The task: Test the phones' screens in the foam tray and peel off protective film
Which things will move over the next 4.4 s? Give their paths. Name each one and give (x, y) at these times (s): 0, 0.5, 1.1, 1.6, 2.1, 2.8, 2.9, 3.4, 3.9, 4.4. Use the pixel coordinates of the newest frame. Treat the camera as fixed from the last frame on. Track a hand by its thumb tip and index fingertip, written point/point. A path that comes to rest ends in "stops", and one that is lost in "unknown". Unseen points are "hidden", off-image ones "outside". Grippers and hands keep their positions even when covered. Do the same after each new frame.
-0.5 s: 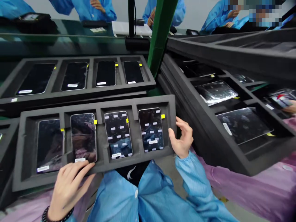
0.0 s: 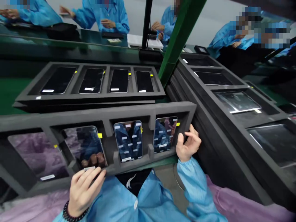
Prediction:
dark gray foam tray with four phones: (109, 143) (109, 124) stops
left hand: (100, 171)/(104, 172) (98, 152)/(102, 141) (121, 122)/(122, 105) (126, 124)/(129, 107) (130, 122)/(134, 107) (125, 133)/(130, 119) (124, 134)/(129, 120) (116, 141)/(120, 127) (119, 146)/(122, 130) (105, 154)/(106, 138)
right hand: (178, 134)/(183, 134) (167, 122)/(168, 110) (157, 119)/(155, 109) (163, 123)/(159, 114) (160, 127)/(156, 118) (163, 134)/(160, 125) (163, 134)/(160, 125) (147, 136)/(144, 127) (132, 140)/(128, 133) (131, 150)/(128, 145)

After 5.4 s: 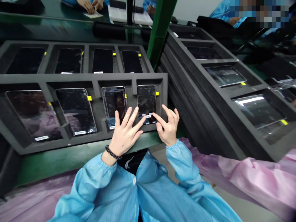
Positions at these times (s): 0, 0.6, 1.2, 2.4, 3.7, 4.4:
left hand: (140, 130)/(146, 117) (138, 122)/(143, 107) (107, 139)/(106, 125) (100, 96)/(99, 78) (115, 107)/(108, 90) (118, 123)/(110, 105)
right hand: (157, 121)/(151, 112) (152, 129)/(148, 125) (148, 126)/(144, 116) (139, 99)/(137, 90) (155, 97)/(153, 89) (156, 112)/(154, 103)

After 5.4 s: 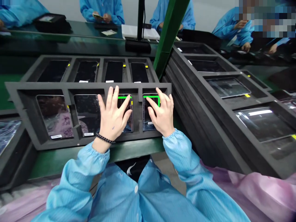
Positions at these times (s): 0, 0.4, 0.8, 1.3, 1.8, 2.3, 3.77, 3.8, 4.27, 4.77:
left hand: (131, 109)/(131, 96) (132, 120)/(133, 106) (130, 142)/(133, 131) (134, 119)/(134, 105) (129, 141)/(132, 134) (107, 142)/(113, 129) (104, 144)/(102, 131) stops
right hand: (148, 107)/(146, 98) (145, 115)/(143, 106) (147, 135)/(143, 130) (151, 111)/(148, 105) (156, 109)/(152, 105) (144, 106)/(142, 100) (148, 138)/(145, 133) (147, 138)/(145, 133) (149, 137)/(146, 133) (162, 132)/(158, 130)

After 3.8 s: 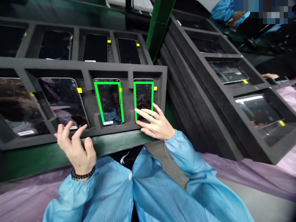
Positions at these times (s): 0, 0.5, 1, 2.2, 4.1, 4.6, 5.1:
dark gray foam tray with four phones: (90, 103) (90, 103) (90, 103) (90, 103) hidden (95, 136) (98, 135)
left hand: (90, 138)/(86, 123) (88, 138)/(85, 124) (89, 137)/(86, 124) (125, 116)/(126, 103) unknown
right hand: (141, 128)/(138, 123) (142, 127)/(139, 123) (156, 122)/(152, 120) (162, 99)/(155, 89) (163, 153)/(156, 153) (151, 160)/(144, 155) (147, 160)/(140, 152)

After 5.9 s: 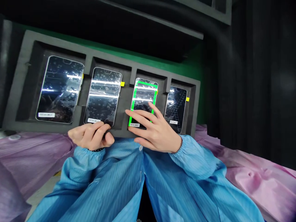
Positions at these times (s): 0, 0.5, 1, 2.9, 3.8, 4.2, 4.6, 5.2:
right hand: (132, 142)/(131, 130) (157, 137)/(154, 133) (192, 103)/(185, 96) (178, 106)/(171, 99) (199, 113)/(181, 105) (163, 91)/(156, 86) (156, 102)/(150, 97) (134, 139)/(131, 130)

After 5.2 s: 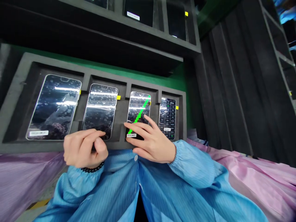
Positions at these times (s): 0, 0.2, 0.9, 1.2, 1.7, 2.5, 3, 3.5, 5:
dark gray foam tray with four phones: (121, 113) (121, 113) (122, 114) (121, 114) (121, 114) (136, 117) stops
left hand: (98, 137)/(103, 132) (98, 138)/(104, 132) (99, 136)/(105, 132) (97, 136)/(103, 131) (98, 135)/(104, 132) (148, 115)/(152, 102) (121, 141)/(138, 129) (130, 156)/(137, 134) (128, 159)/(134, 134)
right hand: (132, 149)/(128, 140) (139, 127)/(131, 122) (139, 109)/(135, 105) (146, 128)/(139, 122) (165, 142)/(153, 136) (177, 116)/(174, 106) (184, 144)/(173, 139) (167, 149)/(161, 136) (172, 150)/(166, 134)

